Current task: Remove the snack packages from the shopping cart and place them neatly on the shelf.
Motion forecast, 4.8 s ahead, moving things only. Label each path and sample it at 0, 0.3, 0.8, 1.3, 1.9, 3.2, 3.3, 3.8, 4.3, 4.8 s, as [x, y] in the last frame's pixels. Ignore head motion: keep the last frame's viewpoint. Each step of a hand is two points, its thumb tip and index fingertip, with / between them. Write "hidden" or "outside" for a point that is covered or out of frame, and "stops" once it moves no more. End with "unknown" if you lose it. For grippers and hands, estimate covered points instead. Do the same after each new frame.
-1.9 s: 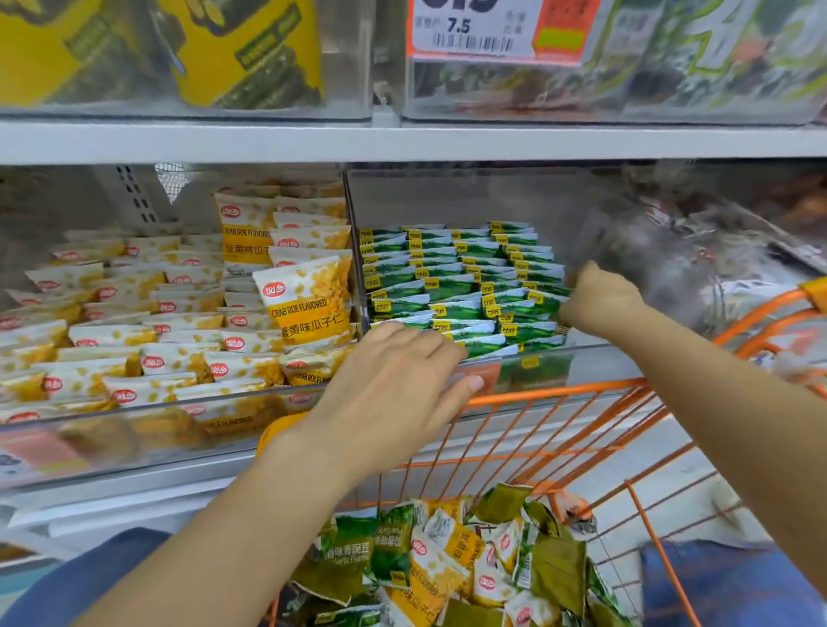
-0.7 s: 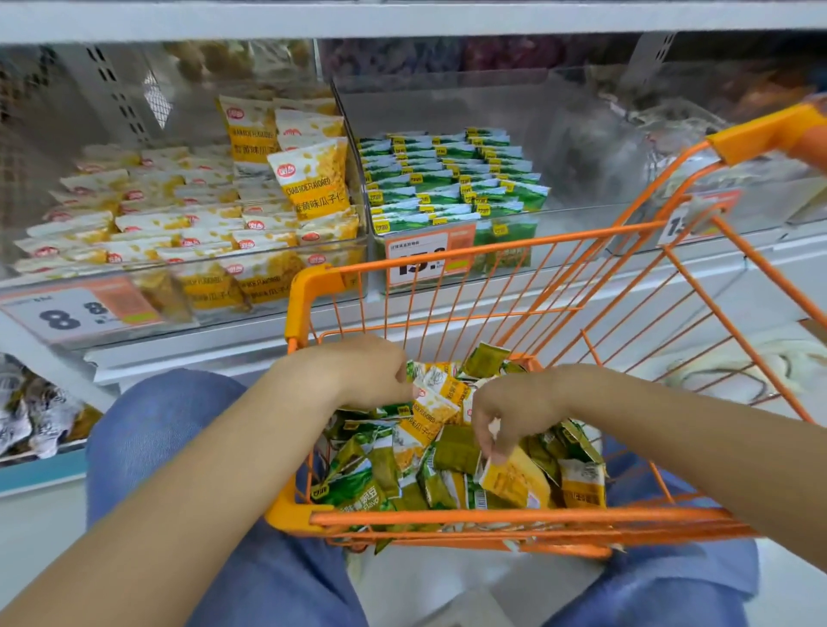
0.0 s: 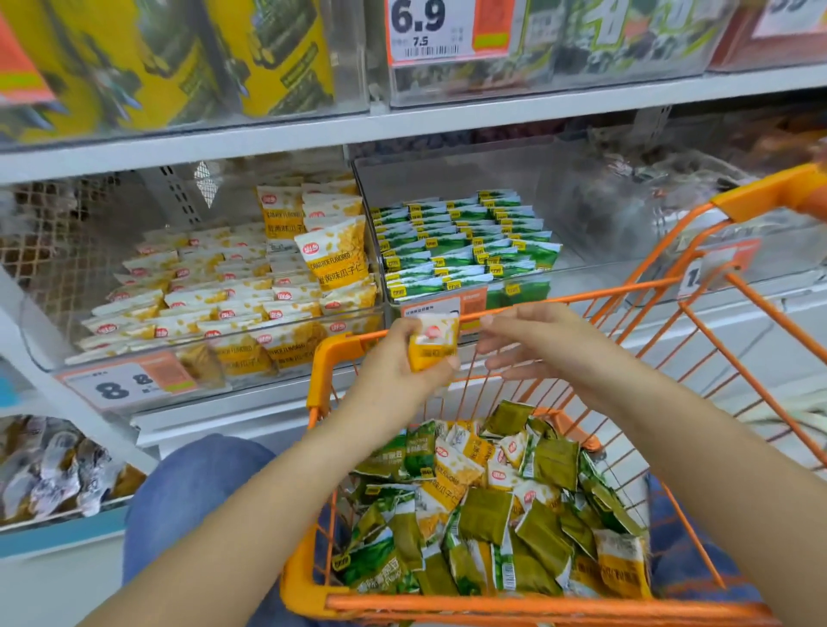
yellow sunflower seed packet: [433, 341] [422, 327] [228, 241] [282, 220] stops
green garlic pea packet: [486, 515] [486, 515] [486, 515] [486, 515] [477, 523] [545, 260] [536, 260] [546, 259] [546, 259] hidden
green garlic pea packet: [556, 462] [556, 462] [556, 462] [556, 462] [556, 462] [556, 462] [556, 462] [556, 462] [534, 434] [553, 240]
left hand: [458, 353]/[447, 326] [429, 313]/[446, 310] [240, 251]/[225, 235] [267, 218]/[241, 213] [461, 414]/[444, 407] [464, 276]/[454, 284] [463, 276]/[455, 290] [492, 415]/[488, 401] [498, 397]/[495, 387] [491, 294]/[475, 248]
right hand: [473, 319]/[473, 335] [430, 347]/[423, 338] [369, 275]/[394, 249] [400, 279]/[394, 273] [491, 551]/[456, 489] [559, 259]/[566, 250] [550, 266]/[556, 249] [544, 404]/[585, 397] [540, 421]/[552, 417] [553, 248]/[562, 228]

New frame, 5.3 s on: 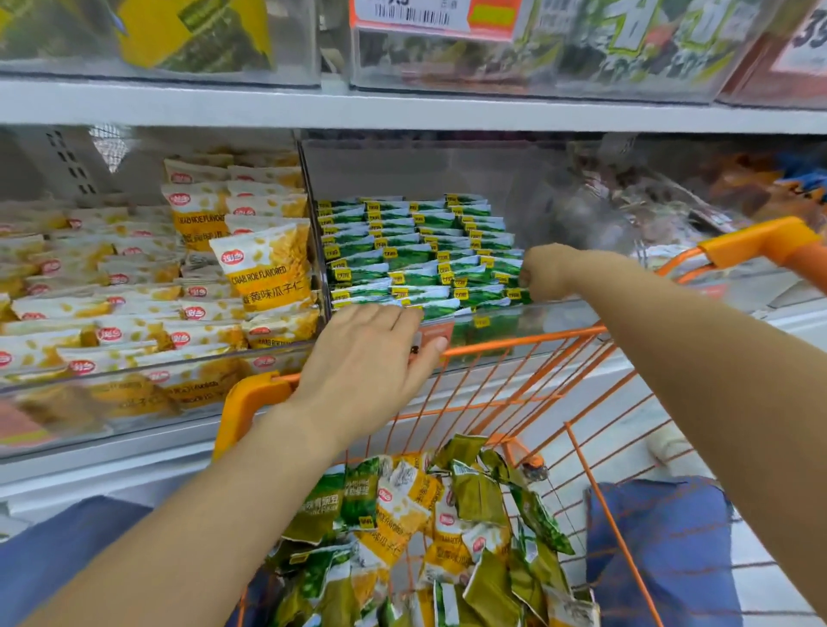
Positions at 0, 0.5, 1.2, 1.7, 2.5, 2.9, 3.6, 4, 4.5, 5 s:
green garlic pea packet: [543, 564] [543, 564] [539, 573] [453, 466] [461, 390] [498, 334] [540, 298] [520, 292] [527, 295] [532, 309]
left hand: [439, 336]/[409, 334] [435, 337]/[407, 332] [400, 487]/[373, 476] [456, 454]/[435, 442] [459, 331]/[430, 359] [507, 276]/[490, 300] [432, 315]/[421, 306] [430, 319]/[422, 317] [431, 315]/[424, 303] [389, 534]/[346, 527]
right hand: [535, 287]/[539, 296] [528, 297]/[518, 285] [509, 575]/[540, 549] [475, 453]/[489, 467] [486, 355]/[483, 352] [482, 367]/[504, 345] [551, 306]/[536, 288] [526, 291]/[517, 283] [537, 283]/[571, 280] [459, 609]/[525, 563]

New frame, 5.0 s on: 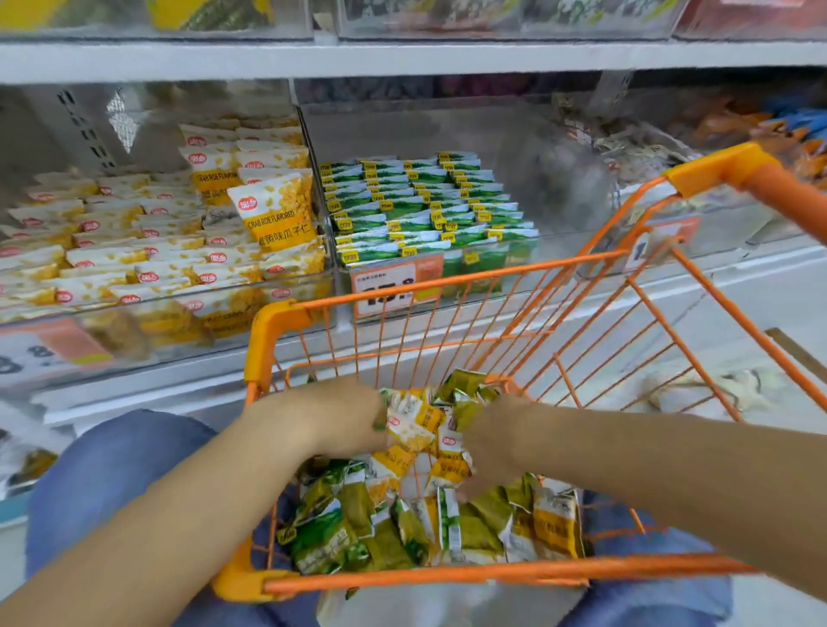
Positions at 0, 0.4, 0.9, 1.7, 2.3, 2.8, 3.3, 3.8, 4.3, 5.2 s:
green garlic pea packet: [491, 502] [488, 453] [493, 281] [521, 256] [523, 258] [523, 258] hidden hidden hidden hidden
green garlic pea packet: [523, 448] [523, 448] [523, 448] [523, 448] [524, 450] [492, 378] [496, 292] [481, 149] [484, 154] [506, 153]
left hand: [395, 435]/[359, 433] [406, 402]/[385, 390] [463, 265]/[450, 269] [427, 238]/[417, 245] [415, 415]/[391, 403] [463, 341]/[463, 336] [516, 277]/[510, 274] [494, 132]/[469, 127] [492, 148]/[479, 135] [536, 188]/[501, 195]
right hand: [456, 494]/[512, 456] [480, 437]/[501, 433] [496, 279]/[521, 261] [516, 249]/[526, 253] [490, 442]/[517, 427] [499, 357]/[524, 347] [524, 281]/[523, 291] [576, 191]/[622, 154] [574, 203]/[612, 164] [573, 192]/[601, 158]

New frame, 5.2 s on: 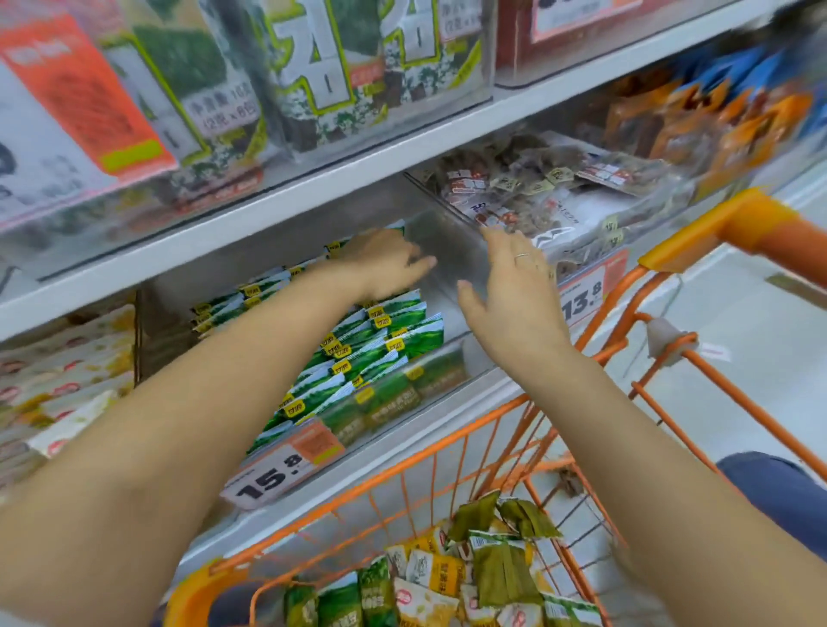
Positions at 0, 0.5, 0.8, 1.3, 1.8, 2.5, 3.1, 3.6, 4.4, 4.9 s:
green garlic pea packet: [501, 569] [501, 569] [494, 558] [472, 547] [434, 380] [388, 234] [390, 244] stops
green garlic pea packet: [473, 516] [473, 516] [473, 516] [473, 516] [473, 516] [473, 516] [473, 516] [469, 526] [491, 530] [399, 417]
left hand: [433, 265]/[403, 278] [450, 536]/[419, 565] [448, 583]/[426, 586] [459, 569]/[419, 581] [427, 392]/[422, 336] [384, 230]/[364, 223] [390, 258]/[396, 266] [413, 595]/[406, 562] [436, 581]/[435, 526] [412, 439]/[352, 442]
right hand: [461, 280]/[483, 227] [472, 563]/[500, 534] [492, 587]/[495, 554] [447, 557]/[453, 539] [405, 355]/[418, 334] [458, 303]/[471, 251] [447, 304]/[440, 291] [468, 549]/[497, 525] [514, 533]/[517, 538] [410, 323]/[402, 313]

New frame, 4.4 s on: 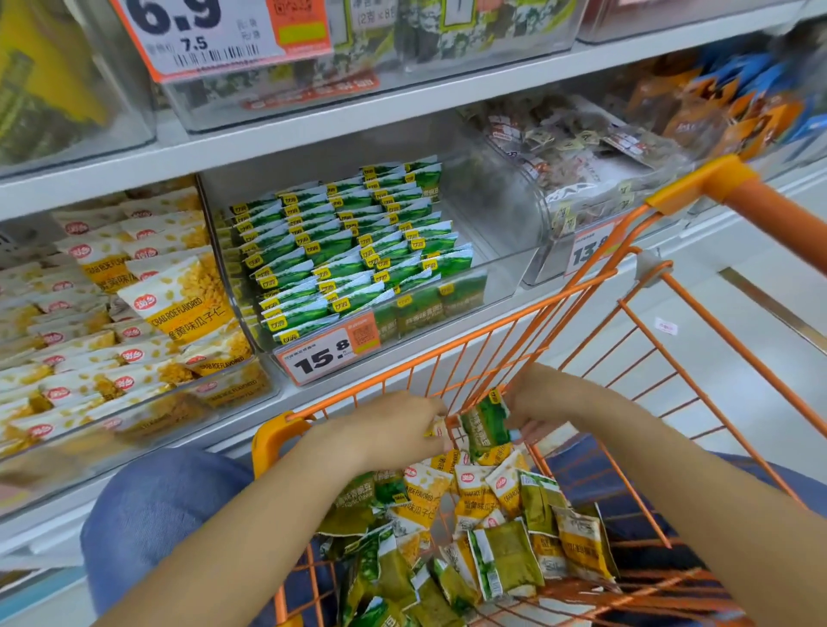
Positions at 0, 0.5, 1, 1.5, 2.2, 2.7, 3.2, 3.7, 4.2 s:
green garlic pea packet: [485, 424] [457, 304] [424, 158] [435, 184] [434, 186] [434, 186] [434, 186] hidden hidden
green garlic pea packet: [508, 422] [508, 422] [508, 422] [508, 422] [489, 423] [510, 419] [485, 401] [420, 202] [434, 173]
left hand: [454, 441]/[448, 410] [470, 319]/[427, 314] [425, 149]/[392, 145] [430, 195]/[415, 187] [461, 409]/[468, 382] [452, 449]/[447, 423] [491, 423]/[453, 423] [434, 201]/[420, 178] [434, 163]/[416, 150]
right hand: [509, 421]/[509, 426] [484, 228]/[475, 220] [499, 228]/[542, 164] [495, 230]/[541, 165] [471, 410]/[493, 414] [504, 409]/[508, 408] [466, 359]/[474, 366] [492, 233]/[531, 179] [496, 233]/[514, 185]

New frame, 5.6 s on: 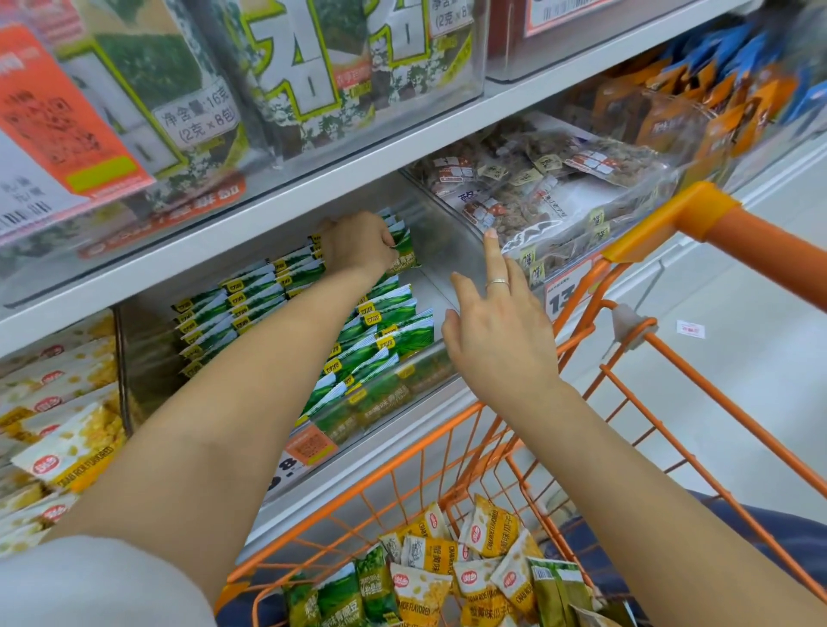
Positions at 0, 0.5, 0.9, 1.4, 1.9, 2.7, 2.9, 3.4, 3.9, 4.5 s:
green garlic pea packet: [376, 583] [376, 583] [388, 588] [407, 587] [395, 445] [390, 238] [398, 251] [399, 262] stops
green garlic pea packet: [340, 597] [340, 597] [340, 597] [340, 597] [340, 597] [340, 597] [340, 597] [340, 597] [344, 604] [369, 589]
left hand: [393, 250]/[390, 252] [377, 264]/[379, 266] [371, 623]/[372, 586] [368, 578]/[368, 530] [379, 479]/[383, 455] [384, 237]/[379, 233] [393, 249]/[384, 249] [381, 269]/[385, 278] [272, 582]/[294, 566] [300, 616]/[312, 544]
right hand: [449, 303]/[457, 267] [438, 326]/[429, 311] [396, 563]/[404, 539] [392, 601]/[417, 595] [394, 519]/[377, 498] [455, 366]/[469, 392] [458, 364]/[470, 395] [403, 412]/[421, 412] outside/[374, 614] [349, 609]/[403, 614]

